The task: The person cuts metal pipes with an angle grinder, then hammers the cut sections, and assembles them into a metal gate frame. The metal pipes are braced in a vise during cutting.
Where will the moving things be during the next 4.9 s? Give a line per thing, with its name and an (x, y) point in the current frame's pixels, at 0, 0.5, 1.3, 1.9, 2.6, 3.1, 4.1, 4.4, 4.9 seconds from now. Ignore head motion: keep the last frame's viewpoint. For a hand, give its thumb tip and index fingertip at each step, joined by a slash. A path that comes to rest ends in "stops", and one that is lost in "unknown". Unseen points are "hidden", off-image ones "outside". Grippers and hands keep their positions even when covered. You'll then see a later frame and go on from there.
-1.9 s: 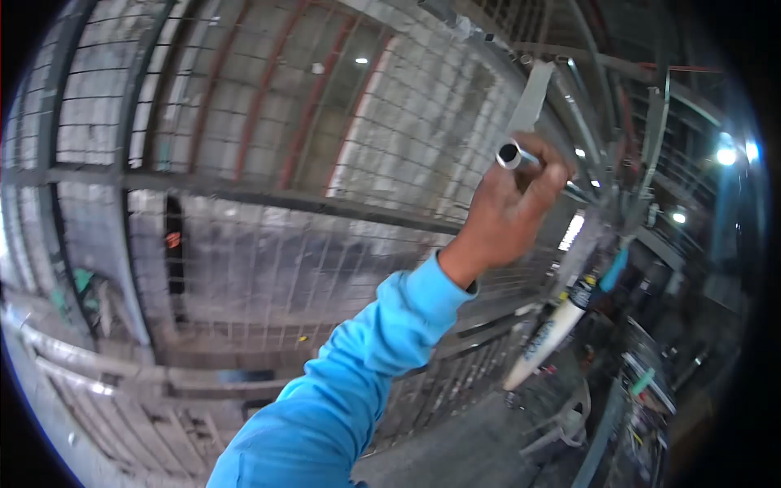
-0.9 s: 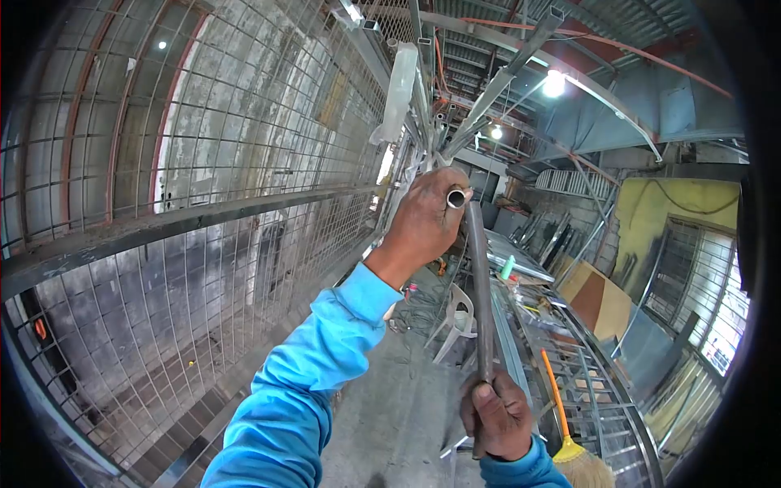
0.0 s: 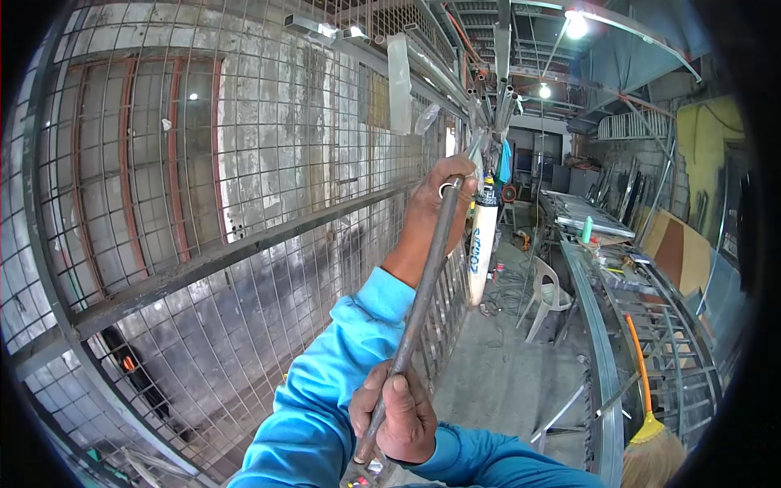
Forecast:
long shiny steel pipe: (470, 152) (477, 165) (495, 165) (478, 154) (465, 117) hidden hidden hidden hidden
short dark metal rod: (416, 311) (389, 315) (436, 290) (394, 319) (547, 299) (559, 370) (571, 325) (532, 278) (497, 228)
long black cable: hidden hidden hidden hidden hidden hidden (527, 300) (527, 300) (562, 268)
left hand: (477, 184)/(467, 175) (474, 200)/(468, 189) (480, 197)/(474, 182) (460, 184)/(456, 171) (395, 87)/(398, 85) (528, 112)/(510, 85) (491, 313)/(488, 317) (522, 283)/(522, 290) (497, 239)/(498, 243)
right hand: (399, 382)/(368, 382) (323, 362)/(286, 357) (298, 326)/(245, 322) (357, 327)/(312, 332) (512, 325)/(493, 325) (562, 377)/(564, 382) (573, 332)/(577, 333) (538, 284)/(540, 286) (543, 263)/(548, 262)

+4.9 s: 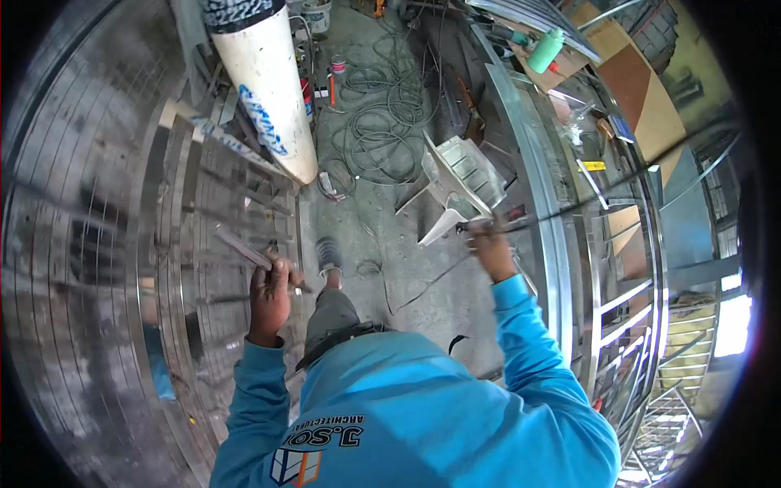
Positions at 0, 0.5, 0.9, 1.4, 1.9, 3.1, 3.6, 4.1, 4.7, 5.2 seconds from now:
short dark metal rod: (259, 257) (359, 99) (424, 50) (496, 44) hidden hidden (528, 56) stops
green angle grinder: (512, 37) (512, 37) (512, 37) (512, 37) hidden (519, 38) (510, 7) (501, 7) (507, 14) (512, 18)
long black cable: (519, 224) (416, 332) stops
left hand: (282, 260)/(292, 266) (345, 105)/(341, 107) (411, 50)/(407, 53) (507, 46)/(505, 46) (545, 60)/(547, 61) (506, 42)/(506, 40) (484, 8)/(486, 13) outside outside outside
right hand: (471, 236)/(482, 217) (504, 231)/(505, 244) (506, 215)/(490, 224) (449, 224)/(434, 224) (401, 108)/(385, 117) (491, 65)/(490, 77) (505, 9)/(507, 17) (500, 6)/(505, 22) (506, 18)/(509, 32) (509, 23)/(511, 36)

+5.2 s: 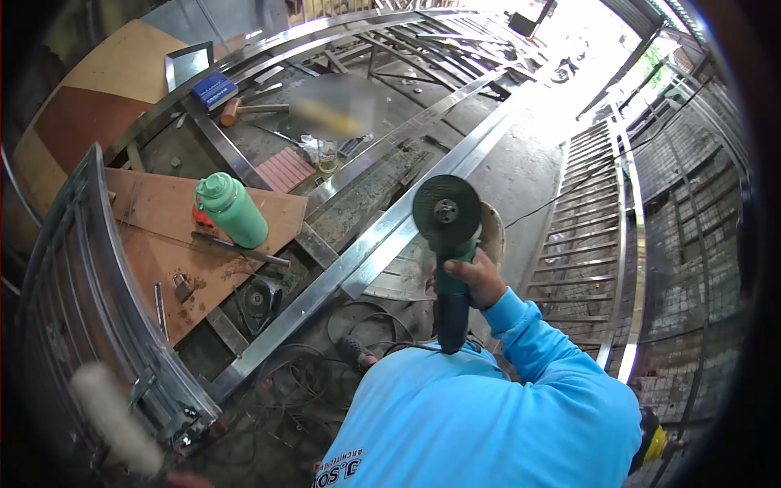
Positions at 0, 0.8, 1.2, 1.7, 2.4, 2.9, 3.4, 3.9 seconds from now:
green angle grinder: (451, 262) (617, 231) (610, 231) (561, 129) (542, 99) (535, 102) (530, 101) (538, 90)
white power strip: (116, 418) (392, 134) (363, 138) (385, 99) (363, 130) (342, 142) (343, 147) (338, 150)
left hand: outside/(177, 486) (403, 135)/(389, 133) (363, 140)/(354, 133) (381, 113)/(373, 114) (351, 131)/(336, 141) (330, 144)/(321, 151) (332, 148)/(324, 155) (334, 146)/(317, 143)
right hand: (449, 265)/(438, 256) (616, 238)/(604, 242) (599, 240)/(595, 233) (552, 150)/(545, 144) (541, 112)/(532, 113) (536, 113)/(528, 115) (533, 112)/(527, 117) (528, 111)/(521, 110)

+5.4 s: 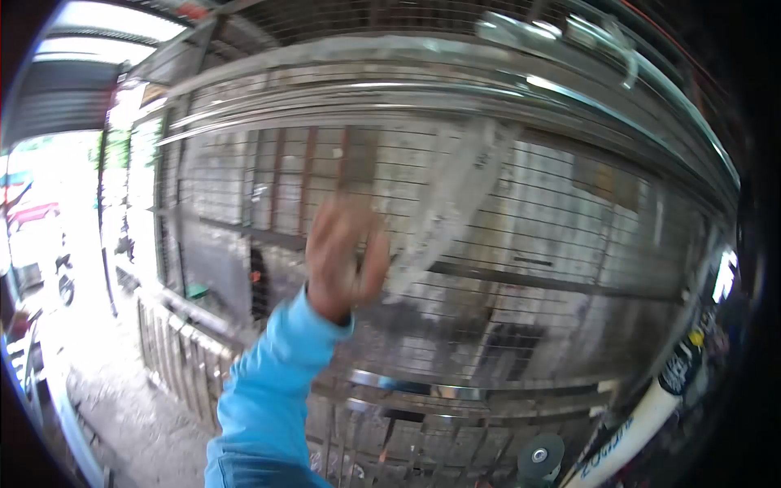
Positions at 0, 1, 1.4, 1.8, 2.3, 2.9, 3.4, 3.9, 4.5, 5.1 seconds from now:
long shiny steel pipe: hidden (296, 149) (270, 199) (417, 199) (311, 226) (332, 261) (331, 273) (321, 278) (315, 281) (312, 282)
green angle grinder: (538, 467) (330, 361) (262, 304) (306, 369) (323, 383) (306, 337) (297, 341) (292, 342) (278, 343) (291, 341)
left hand: (363, 193)/(362, 178) (231, 167)/(226, 163) (211, 209)/(217, 197) (187, 219)/(186, 210) (251, 247)/(247, 229) (250, 265)/(254, 259) (250, 278)/(256, 271) (254, 283)/(257, 278) (255, 297)/(254, 281) (252, 296)/(254, 287)
right hand: outside/(536, 486) (305, 369)/(349, 362) (245, 314)/(274, 299) (273, 377)/(327, 356) (301, 384)/(343, 371) (285, 344)/(322, 324) (276, 348)/(310, 335) (274, 348)/(305, 335) (260, 349)/(289, 339) (272, 348)/(304, 338)

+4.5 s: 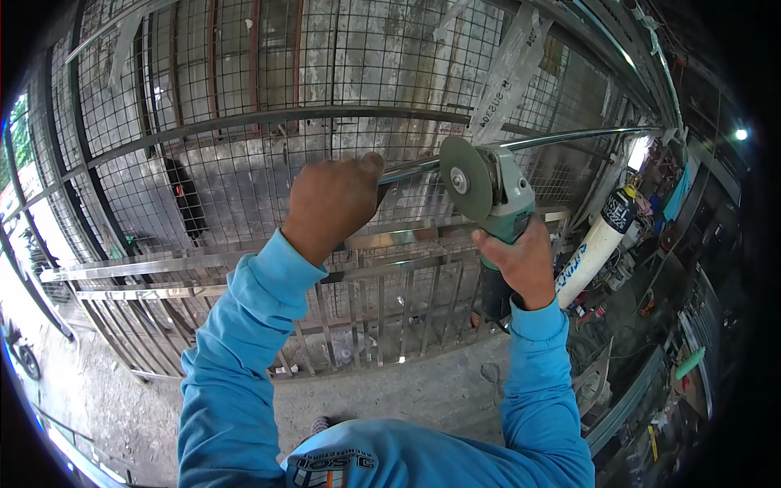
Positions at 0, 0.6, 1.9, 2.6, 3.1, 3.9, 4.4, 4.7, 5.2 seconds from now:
long shiny steel pipe: (519, 145) (524, 146) (511, 147) (503, 161) (518, 158) (517, 159) (506, 162) stops
green angle grinder: (500, 217) (495, 211) (489, 218) (500, 252) (507, 244) (492, 229) (491, 232) (487, 234) (509, 270)
left hand: (386, 184)/(364, 165) (376, 185)/(366, 173) (373, 187)/(369, 168) (392, 199)/(381, 179) (376, 202)/(372, 176) (366, 199)/(369, 179) (367, 199)/(367, 186) (365, 198)/(364, 185) (400, 211)/(378, 211)
right hand: (482, 234)/(500, 209) (477, 228)/(497, 204) (471, 233)/(490, 206) (483, 268)/(500, 239) (489, 261)/(507, 232) (474, 245)/(492, 218) (473, 246)/(490, 219) (468, 250)/(487, 223) (495, 284)/(505, 264)

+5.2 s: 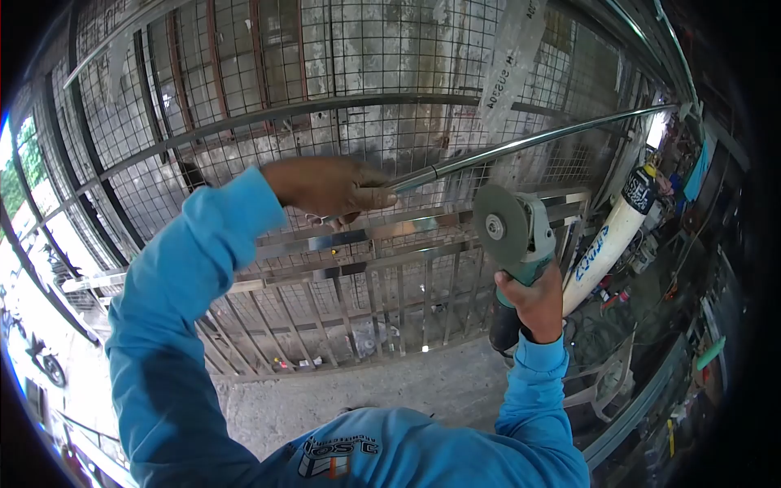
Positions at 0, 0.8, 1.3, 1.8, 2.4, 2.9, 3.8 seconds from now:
long shiny steel pipe: (506, 148) (517, 163) (512, 145) (517, 148) (513, 152) (496, 137) (505, 129)
green angle grinder: (519, 260) (506, 247) (502, 233) (503, 224) (500, 226) (501, 267) (497, 228)
left hand: (395, 202)/(376, 202) (373, 211)/(379, 187) (364, 188)/(381, 162) (365, 196)/(382, 173) (368, 197)/(380, 174) (364, 170)/(366, 156) (359, 172)/(360, 165)
right hand: (504, 276)/(515, 253) (490, 266)/(508, 236) (482, 253)/(502, 225) (482, 248)/(502, 215) (477, 246)/(500, 213) (482, 279)/(503, 252) (470, 249)/(498, 216)

